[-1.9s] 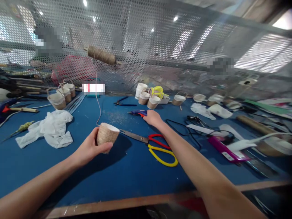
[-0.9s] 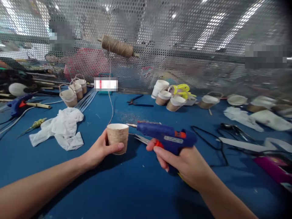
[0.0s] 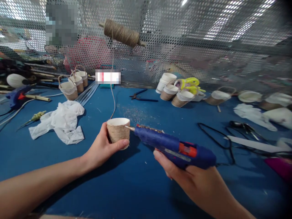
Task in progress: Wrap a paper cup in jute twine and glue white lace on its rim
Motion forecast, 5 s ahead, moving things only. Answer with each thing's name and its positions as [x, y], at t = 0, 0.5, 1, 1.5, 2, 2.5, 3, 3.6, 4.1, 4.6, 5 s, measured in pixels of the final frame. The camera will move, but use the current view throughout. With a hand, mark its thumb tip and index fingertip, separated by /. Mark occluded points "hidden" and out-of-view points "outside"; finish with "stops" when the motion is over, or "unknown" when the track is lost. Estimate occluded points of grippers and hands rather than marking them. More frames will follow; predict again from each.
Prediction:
blue hot glue gun: [174, 149] [170, 148] [171, 148] [173, 146] [172, 147] [169, 145] [170, 146] [174, 137] [171, 143] [171, 146] [171, 146]
right hand: [154, 154]/[154, 157] [151, 153]/[151, 155] [153, 152]/[152, 153] [159, 158]/[150, 154] [161, 158]/[149, 152] [161, 157]/[147, 150] [161, 158]/[147, 151] [159, 145]/[157, 151] [158, 151]/[152, 151] [161, 159]/[153, 153] [161, 157]/[152, 154]

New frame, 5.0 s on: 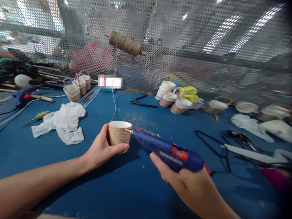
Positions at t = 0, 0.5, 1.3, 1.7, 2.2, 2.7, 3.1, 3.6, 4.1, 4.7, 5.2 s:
jute-wrapped paper cup: [120, 136] [120, 136] [120, 135] [120, 134] [118, 132] [118, 133] [118, 133] [121, 138] [123, 141] [127, 147] [118, 135]
blue hot glue gun: [168, 150] [167, 151] [171, 150] [169, 149] [171, 145] [173, 145] [167, 142] [169, 144] [164, 134] [169, 117] [164, 116]
left hand: [128, 144]/[119, 127] [128, 144]/[119, 127] [128, 144]/[118, 127] [127, 143]/[117, 126] [126, 143]/[116, 126] [126, 143]/[116, 126] [126, 142]/[116, 125] [127, 143]/[121, 129] [129, 149]/[124, 132] [129, 164]/[128, 136] [119, 148]/[118, 125]
right hand: [158, 161]/[150, 158] [157, 160]/[150, 157] [167, 165]/[151, 157] [153, 153]/[152, 153] [155, 151]/[162, 168] [156, 149]/[159, 163] [152, 149]/[156, 162] [153, 146]/[156, 160] [153, 141]/[155, 151] [166, 118]/[167, 117] [157, 128]/[160, 126]

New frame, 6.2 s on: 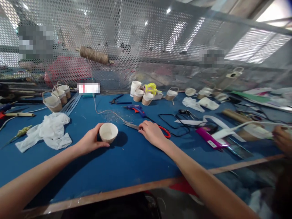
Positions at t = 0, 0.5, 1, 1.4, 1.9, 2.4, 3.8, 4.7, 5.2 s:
jute-wrapped paper cup: [109, 133] [109, 133] [109, 133] [109, 133] [106, 114] [96, 118] stops
bunch of white lace: [48, 131] [48, 131] [48, 131] [48, 131] [48, 131] [48, 129] [66, 131] [84, 137] [79, 139]
jute twine strand: [96, 111] [96, 104] [96, 95] [98, 105] stops
left hand: [109, 144]/[108, 126] [101, 117]/[103, 112] [96, 97]/[95, 100] [93, 112]/[94, 105] [109, 123]/[105, 111] [65, 140]/[64, 142] [87, 108]/[83, 111] [64, 120]/[69, 119] [70, 112]/[68, 118]
right hand: [140, 130]/[139, 130] [140, 115]/[141, 112] [141, 115]/[142, 113] [133, 117]/[133, 113] [109, 121]/[109, 118] [112, 125]/[117, 132] [91, 116]/[94, 118] [102, 132]/[98, 129] [88, 137]/[88, 141]

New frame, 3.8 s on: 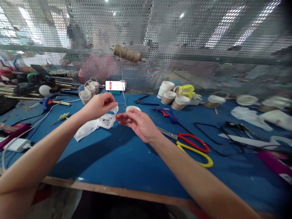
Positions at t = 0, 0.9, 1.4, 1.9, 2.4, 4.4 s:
white lace strip: hidden hidden [101, 110] [129, 106] [132, 107] [131, 145]
bunch of white lace: [98, 123] [109, 132] [105, 133] [105, 134] [98, 130] [98, 130]
left hand: [119, 105]/[114, 107] [94, 112]/[98, 113] [100, 107]/[98, 111] [124, 99]/[119, 101] [94, 102]/[91, 103] [120, 111]/[120, 113]
right hand: [122, 113]/[124, 115] [130, 131]/[126, 126] [116, 132]/[116, 136] [128, 115]/[129, 120] [178, 113]/[183, 122] [120, 126]/[121, 127]

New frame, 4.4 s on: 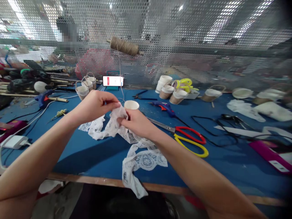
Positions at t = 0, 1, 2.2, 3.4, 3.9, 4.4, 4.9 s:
white lace strip: [130, 139] [143, 141] [135, 130] [165, 136] [162, 121] [134, 120] [143, 137]
left hand: [118, 105]/[118, 107] [94, 109]/[93, 114] [134, 128]/[128, 133] [137, 137]/[133, 140] [157, 141]/[150, 137] [108, 116]/[106, 112] [147, 134]/[141, 137]
right hand: [119, 120]/[119, 121] [207, 104]/[201, 101] [144, 133]/[137, 128] [189, 100]/[196, 104] [183, 102]/[191, 87] [162, 129]/[156, 126] [147, 132]/[152, 135]

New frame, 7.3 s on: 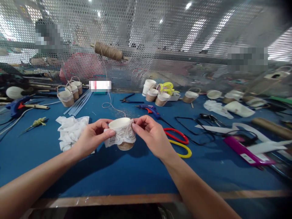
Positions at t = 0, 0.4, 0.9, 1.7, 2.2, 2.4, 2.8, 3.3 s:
jute-wrapped paper cup: [122, 134] [122, 133] [127, 135] [128, 136] [125, 142] [122, 137] [127, 132] [127, 135]
white lace strip: [121, 135] [120, 132] [125, 140] [126, 141] [125, 151] [123, 146] [125, 140] [125, 142]
left hand: [116, 131]/[107, 134] [117, 130]/[109, 135] [118, 139]/[110, 143] [119, 139]/[109, 135] [120, 156]/[123, 134] [120, 147]/[118, 132] [122, 140]/[118, 132] [119, 139]/[110, 142]
right hand: [132, 124]/[136, 127] [122, 139]/[129, 127] [133, 138]/[131, 125] [138, 136]/[129, 126] [134, 138]/[123, 133] [134, 131]/[127, 125] [128, 140]/[130, 122] [136, 138]/[128, 126]

